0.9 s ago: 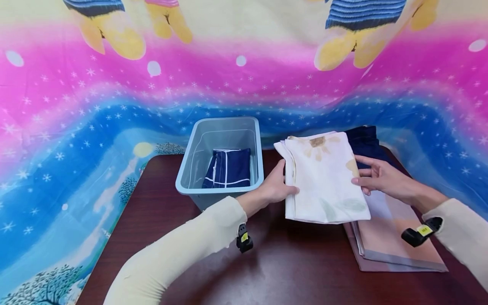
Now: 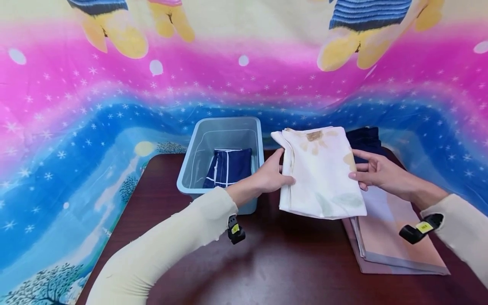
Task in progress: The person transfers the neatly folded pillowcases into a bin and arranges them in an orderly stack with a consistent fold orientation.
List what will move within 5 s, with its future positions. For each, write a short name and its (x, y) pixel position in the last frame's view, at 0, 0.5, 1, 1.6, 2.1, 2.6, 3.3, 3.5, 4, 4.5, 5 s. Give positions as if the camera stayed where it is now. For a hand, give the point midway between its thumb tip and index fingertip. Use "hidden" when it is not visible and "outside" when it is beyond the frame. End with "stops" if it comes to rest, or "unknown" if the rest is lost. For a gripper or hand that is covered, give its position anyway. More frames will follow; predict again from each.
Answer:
white floral pillowcase: (319, 173) (311, 170) (300, 168) (288, 167) (279, 166) (268, 165) (258, 161) (255, 159) (252, 155) (246, 152) (239, 151)
left hand: (295, 163) (285, 161) (272, 157) (261, 157) (253, 157) (242, 155) (233, 150) (231, 148) (227, 145) (223, 143) (215, 142)
right hand: (352, 161) (345, 158) (335, 154) (323, 154) (314, 154) (303, 153) (293, 149) (290, 147) (286, 143) (281, 141) (273, 140)

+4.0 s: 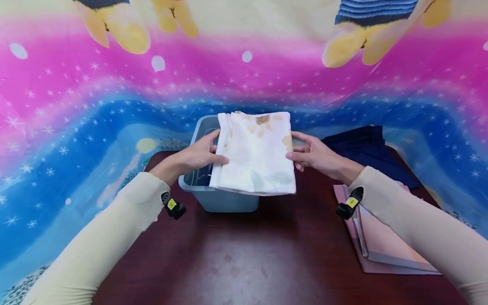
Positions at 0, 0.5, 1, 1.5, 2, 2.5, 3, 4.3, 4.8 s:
white floral pillowcase: (254, 152) (248, 150) (241, 148) (235, 148) (230, 145) (225, 142) (225, 139) (227, 149) (227, 150)
left hand: (229, 143) (225, 141) (217, 139) (211, 138) (206, 135) (202, 133) (203, 132) (205, 142) (206, 143)
right hand: (289, 141) (284, 139) (276, 137) (270, 136) (265, 134) (260, 133) (258, 129) (256, 138) (255, 140)

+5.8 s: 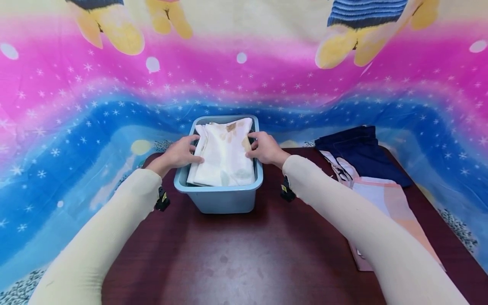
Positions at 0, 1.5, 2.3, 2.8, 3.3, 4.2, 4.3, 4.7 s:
white floral pillowcase: (222, 153) (229, 165) stops
left hand: (203, 147) (208, 151) (209, 151) (205, 144) (200, 139) (224, 154) (227, 156) (233, 163)
right hand: (249, 144) (246, 149) (244, 150) (248, 147) (258, 148) (274, 155) (276, 157) (285, 163)

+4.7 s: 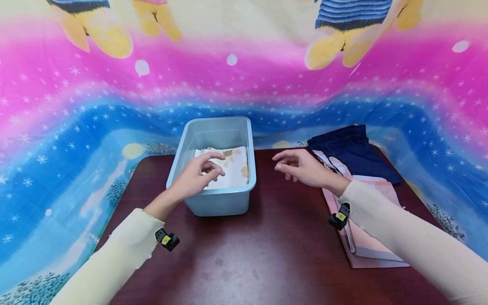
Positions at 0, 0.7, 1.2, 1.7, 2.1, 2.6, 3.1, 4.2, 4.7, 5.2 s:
pink and peach checked pillowcase: (366, 241) (366, 241) (366, 241) (366, 241) (366, 241) (366, 241) (366, 241) (366, 241) (372, 224) (374, 220)
left hand: (225, 165) (233, 169) (241, 167) (253, 172) (263, 180) (277, 182) (293, 188) (293, 208) stops
right hand: (277, 164) (285, 169) (298, 168) (316, 178) (330, 182) (344, 183) (358, 181) unknown

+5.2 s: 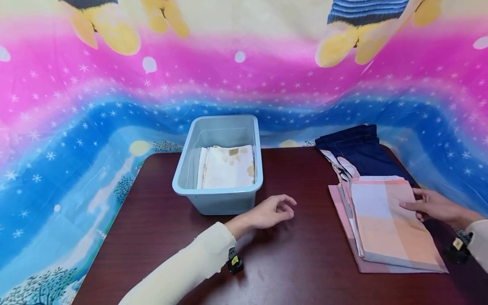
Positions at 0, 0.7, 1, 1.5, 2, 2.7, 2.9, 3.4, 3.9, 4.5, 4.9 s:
pink and peach checked pillowcase: (384, 223) (369, 222) (357, 221) (339, 212) (339, 215) (331, 218) stops
left hand: (298, 212) (296, 215) (296, 215) (297, 217) (302, 220) (294, 204) (294, 205) (295, 207) (303, 206) (309, 212) (310, 217)
right hand: (404, 197) (379, 191) (368, 190) (355, 186) (363, 198) (353, 208) (354, 208) (358, 209) (360, 207) (361, 206) (357, 209)

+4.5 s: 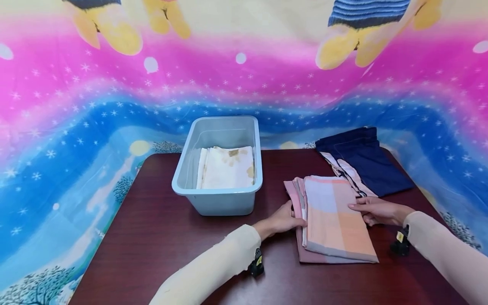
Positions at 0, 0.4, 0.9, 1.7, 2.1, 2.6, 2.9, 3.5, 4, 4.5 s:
left hand: (308, 213) (309, 219) (305, 207) (305, 206) (305, 206) (305, 206) (305, 206) (303, 208) (301, 206) (298, 202)
right hand: (361, 208) (357, 211) (355, 213) (354, 212) (354, 211) (355, 212) (356, 213) (353, 210) (353, 204) (357, 197)

